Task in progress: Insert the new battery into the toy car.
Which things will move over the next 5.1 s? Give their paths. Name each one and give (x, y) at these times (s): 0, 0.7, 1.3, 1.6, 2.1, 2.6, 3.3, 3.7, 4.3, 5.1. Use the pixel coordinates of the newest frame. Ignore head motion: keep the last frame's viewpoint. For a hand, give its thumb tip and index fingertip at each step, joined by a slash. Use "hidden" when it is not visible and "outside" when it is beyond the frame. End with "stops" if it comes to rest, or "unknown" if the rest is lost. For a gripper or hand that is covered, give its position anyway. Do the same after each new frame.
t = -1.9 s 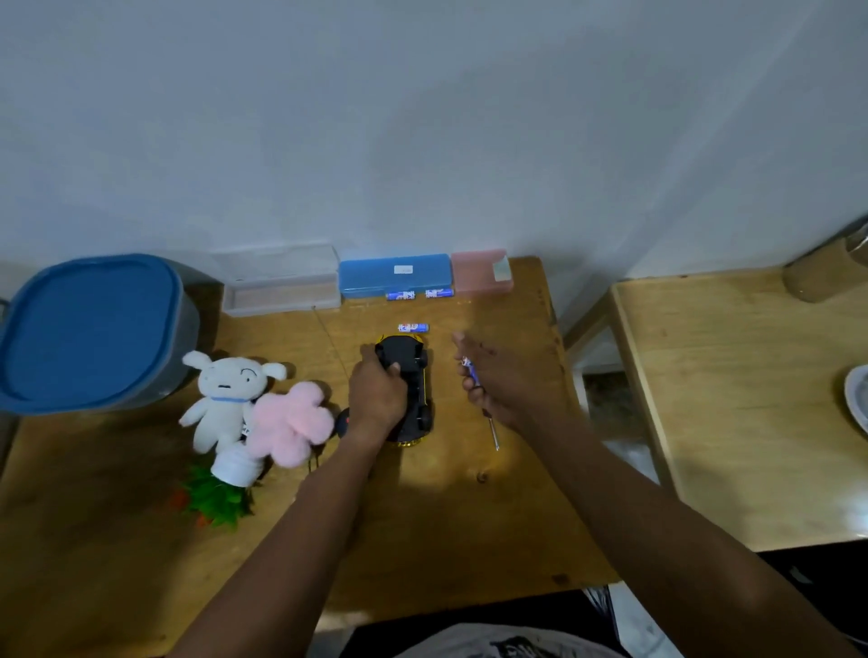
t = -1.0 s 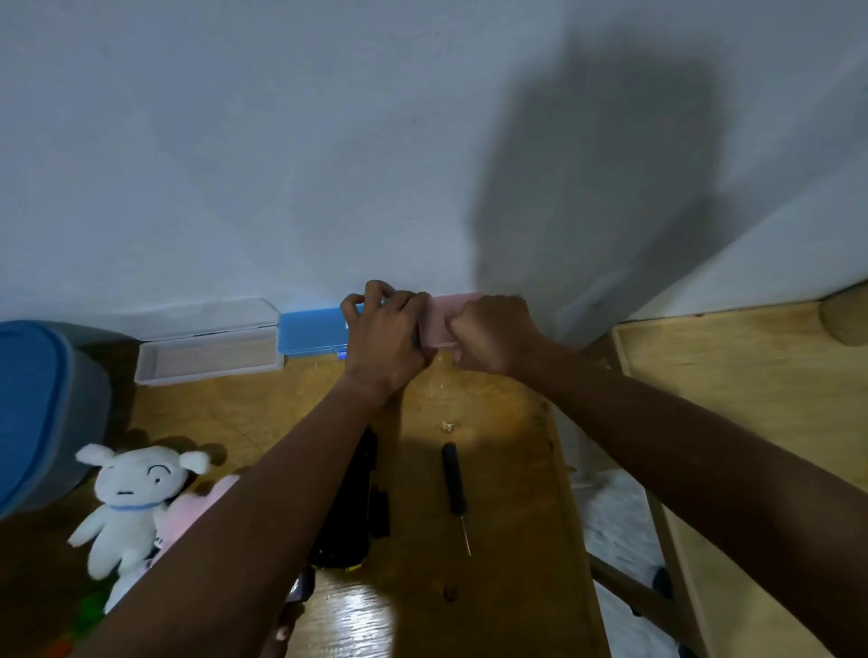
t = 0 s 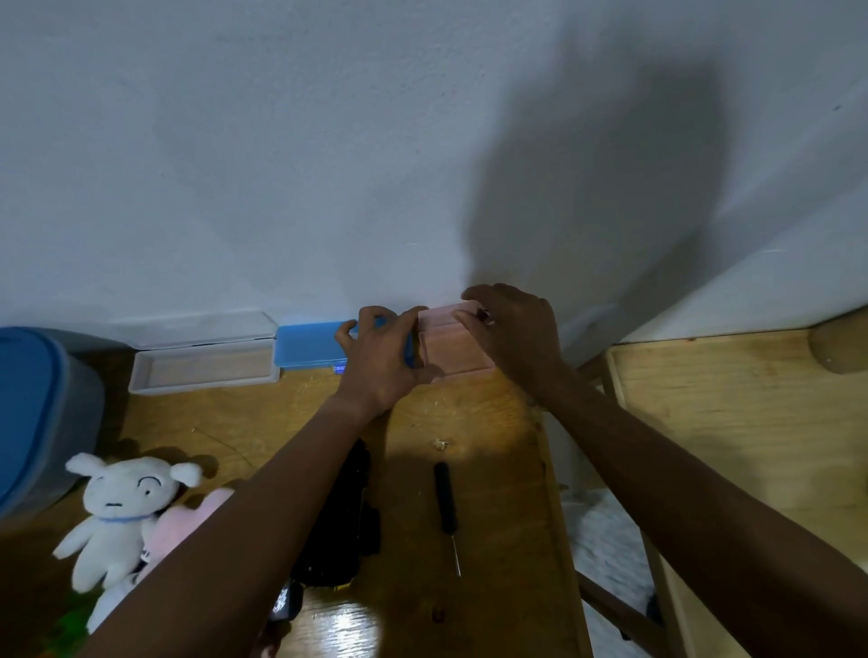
gold and black toy car: (332, 521) (332, 521) (332, 521) (332, 521) (332, 521) (337, 514) (320, 497) (309, 517) (288, 510) (286, 507)
blue and white AA battery: (363, 417) (363, 417) (363, 417) (363, 417) (363, 417) (363, 417) (373, 408) (316, 530) (250, 583) (266, 559)
left hand: (440, 364)/(421, 309) (412, 329)/(419, 334) (432, 346)/(438, 330) (434, 361)/(439, 343) (429, 359)/(435, 338) (328, 477)/(309, 457) (302, 491)/(309, 496) (271, 493)/(322, 484) (240, 488)/(294, 468) (258, 482)/(286, 475)
right hand: (459, 310)/(469, 297) (442, 365)/(429, 331) (475, 379)/(481, 368) (473, 373)/(491, 338) (467, 362)/(467, 350) (387, 406)/(392, 394) (374, 424)/(378, 416) (326, 517)/(330, 493) (274, 566)/(282, 552) (276, 566)/(314, 531)

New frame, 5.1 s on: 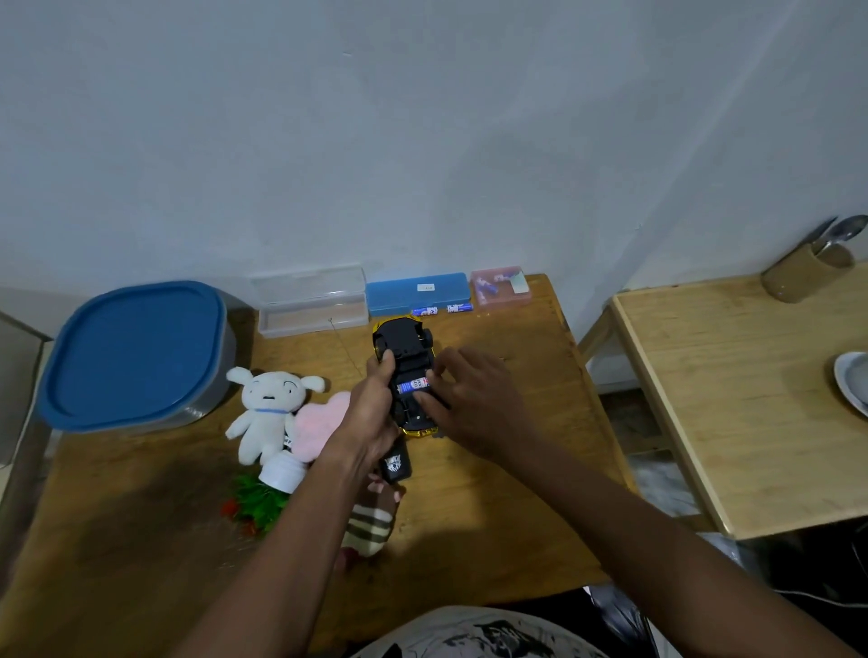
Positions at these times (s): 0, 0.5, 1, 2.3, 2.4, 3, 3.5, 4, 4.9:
gold and black toy car: (408, 376) (400, 366) (423, 357) (429, 367) (429, 364) (398, 349) (388, 354) (412, 363) (435, 379)
blue and white AA battery: (414, 385) (403, 368) (424, 357) hidden hidden (403, 351) (391, 354) (415, 366) (438, 388)
blue and white AA battery: (460, 308) (460, 308) (453, 314) (435, 363) (435, 362) (398, 344) (387, 349) (412, 359) (434, 378)
blue and white AA battery: (425, 311) (425, 311) (425, 311) (425, 311) (425, 311) (425, 311) (430, 307) (446, 321) (437, 365)
left hand: (391, 354)/(406, 355) (380, 340)/(389, 341) (403, 329)/(414, 333) (414, 343)/(425, 343) (413, 342)/(424, 341) (378, 327)/(386, 328) (367, 332)/(373, 331) (390, 338)/(407, 342) (410, 353)/(446, 359)
right hand: (422, 388)/(437, 379) (462, 316)/(458, 320) (463, 319)/(460, 314) (421, 363)/(457, 329) (419, 361)/(462, 328) (431, 317)/(440, 319) (410, 306)/(432, 312) (452, 319)/(453, 317) (453, 367)/(456, 358)

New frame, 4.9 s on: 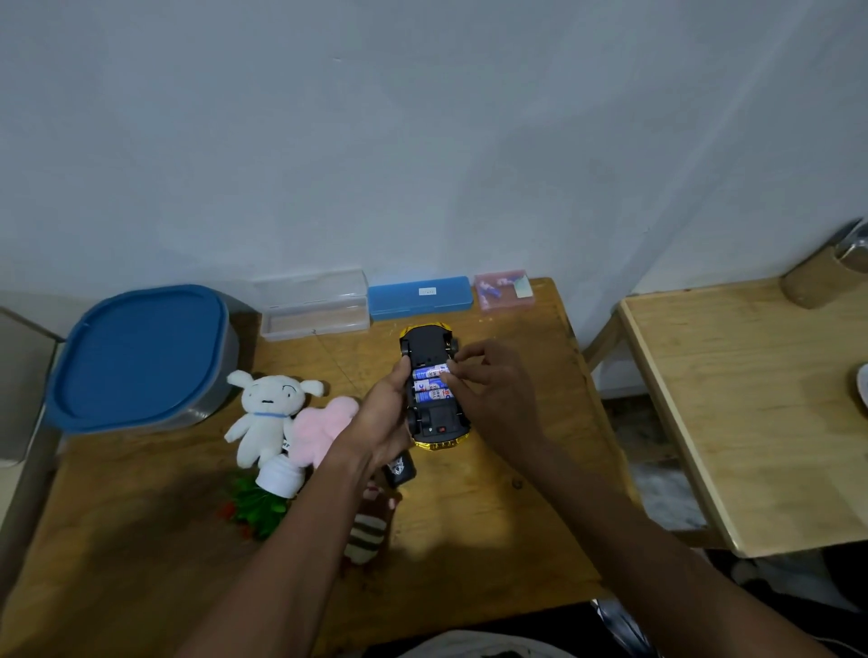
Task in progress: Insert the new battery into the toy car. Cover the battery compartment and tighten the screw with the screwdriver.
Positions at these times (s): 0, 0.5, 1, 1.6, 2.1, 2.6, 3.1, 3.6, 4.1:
gold and black toy car: (433, 385) (396, 387) (402, 402) (408, 398) (427, 394) (431, 391) (432, 391) (432, 399) (447, 418)
blue and white AA battery: (434, 395) (399, 397) (405, 412) (410, 408) (427, 406) hidden hidden hidden hidden
blue and white AA battery: (431, 384) (397, 386) (404, 401) (408, 397) hidden hidden hidden hidden hidden
blue and white AA battery: (431, 372) (397, 375) (402, 390) (408, 386) hidden hidden hidden hidden hidden
black battery cover: (448, 430) (448, 430) (450, 425) (451, 364) (426, 383) (430, 386) (432, 390) (433, 397) (449, 416)
left hand: (406, 359)/(444, 365) (377, 361)/(388, 361) (383, 378)/(397, 380) (391, 371)/(416, 381) (400, 355)/(434, 360) (399, 352)/(435, 354) (405, 351)/(441, 355) (423, 375)/(433, 366) (443, 396)/(446, 389)
right hand: (448, 374)/(451, 365) (473, 384)/(466, 367) (445, 438)/(452, 407) (463, 362)/(460, 355) (437, 370)/(426, 361) (445, 375)/(433, 362) (442, 376)/(430, 363) (440, 390)/(466, 335) (502, 393)/(501, 389)

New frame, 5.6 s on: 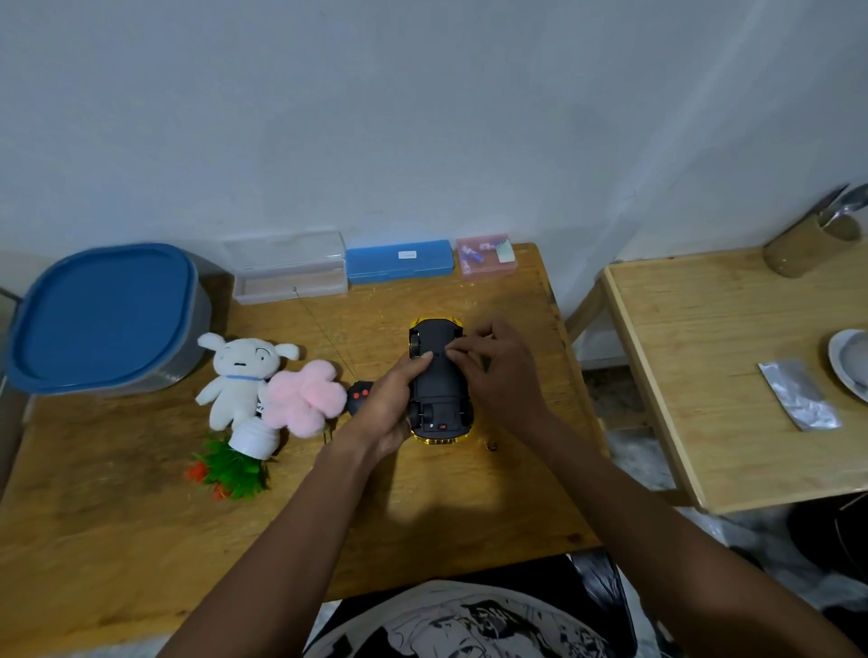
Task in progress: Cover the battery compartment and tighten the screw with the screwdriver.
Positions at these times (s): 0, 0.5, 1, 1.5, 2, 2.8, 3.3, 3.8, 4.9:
gold and black toy car: (439, 380) (436, 383) (435, 382) (434, 382) (432, 383) (427, 383) (421, 371) (416, 370) (387, 350)
black battery cover: (439, 379) (436, 382) (435, 380) (434, 381) (434, 381) (431, 382) (425, 370) (420, 369) (392, 349)
black-handled screwdriver: (493, 390) (493, 390) (493, 390) (493, 390) (493, 390) (493, 390) (493, 390) (473, 363) (415, 333)
tiny silver screw: (446, 350) (441, 356) (441, 353) (439, 349) (439, 351) (429, 357) (424, 346) (420, 346) (390, 323)
left hand: (433, 356)/(444, 349) (429, 359)/(435, 349) (426, 360)/(434, 350) (426, 359)/(435, 348) (425, 361)/(429, 347) (416, 361)/(423, 348) (423, 361)/(424, 350) (419, 359)/(418, 343) (390, 338)/(386, 322)
right hand: (453, 351)/(452, 345) (450, 353)/(449, 349) (446, 355)/(443, 343) (444, 351)/(441, 341) (443, 351)/(440, 343) (441, 345)/(437, 335) (477, 392)/(496, 376) (476, 369)/(483, 363) (421, 321)/(413, 317)

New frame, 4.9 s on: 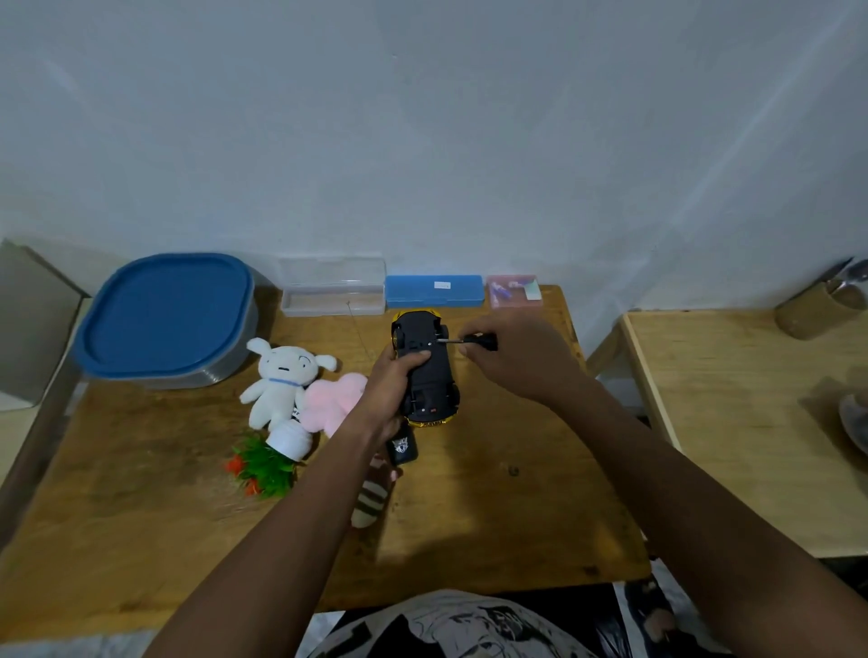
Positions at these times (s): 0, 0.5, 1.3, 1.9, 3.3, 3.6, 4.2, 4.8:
left hand: (429, 355)/(425, 341) (430, 352)/(425, 336) (433, 353)/(428, 338) (435, 352)/(429, 336) (437, 348)/(428, 326) (436, 350)/(425, 328) (435, 352)/(426, 334) (436, 351)/(426, 323)
right hand: (464, 339)/(457, 336) (460, 340)/(451, 342) (462, 342)/(455, 345) (462, 341)/(455, 343) (460, 334)/(465, 349) (469, 358)/(470, 341) (468, 353)/(478, 349) (466, 332)/(493, 361)

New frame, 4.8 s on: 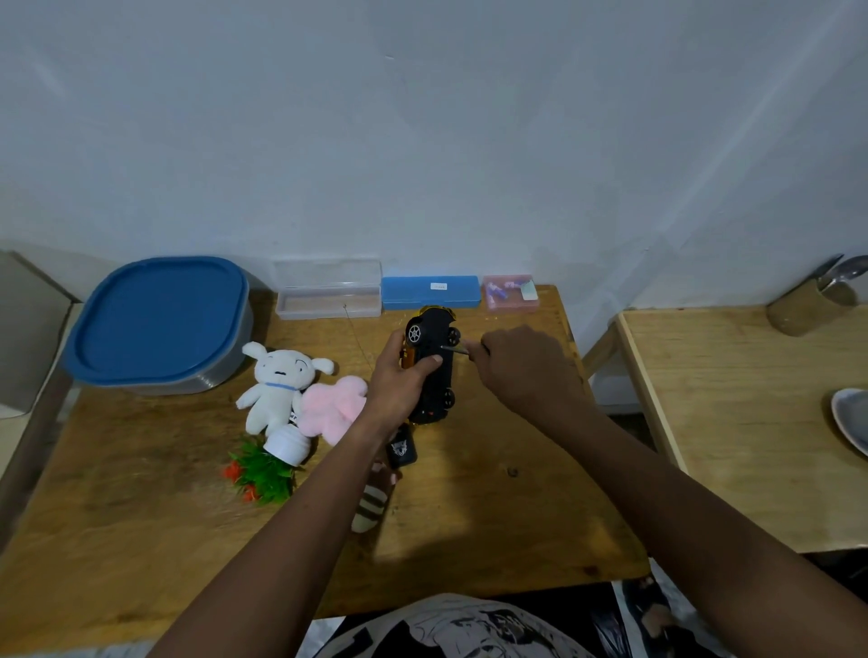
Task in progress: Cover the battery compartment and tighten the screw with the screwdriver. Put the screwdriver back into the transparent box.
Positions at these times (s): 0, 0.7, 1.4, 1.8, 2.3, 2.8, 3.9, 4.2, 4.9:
gold and black toy car: (430, 365) (425, 364) (425, 365) (429, 362) (433, 361) (435, 363) (461, 365) (462, 363) (454, 372)
black-handled screwdriver: (468, 351) (471, 354) (465, 351) (475, 352) (481, 354) (483, 355) (490, 370) (495, 371) (451, 313)
left hand: (436, 353)/(425, 325) (431, 352)/(422, 329) (433, 353)/(424, 325) (436, 351)/(428, 325) (442, 350)/(433, 323) (443, 353)/(435, 325) (479, 352)/(445, 336) (476, 363)/(436, 333) (409, 281)/(394, 253)
right hand: (466, 334)/(493, 362) (464, 362)/(469, 349) (460, 345)/(482, 362) (470, 357)/(476, 350) (475, 361)/(481, 348) (468, 350)/(483, 353) (484, 372)/(481, 381) (496, 374)/(490, 367) (458, 326)/(446, 309)

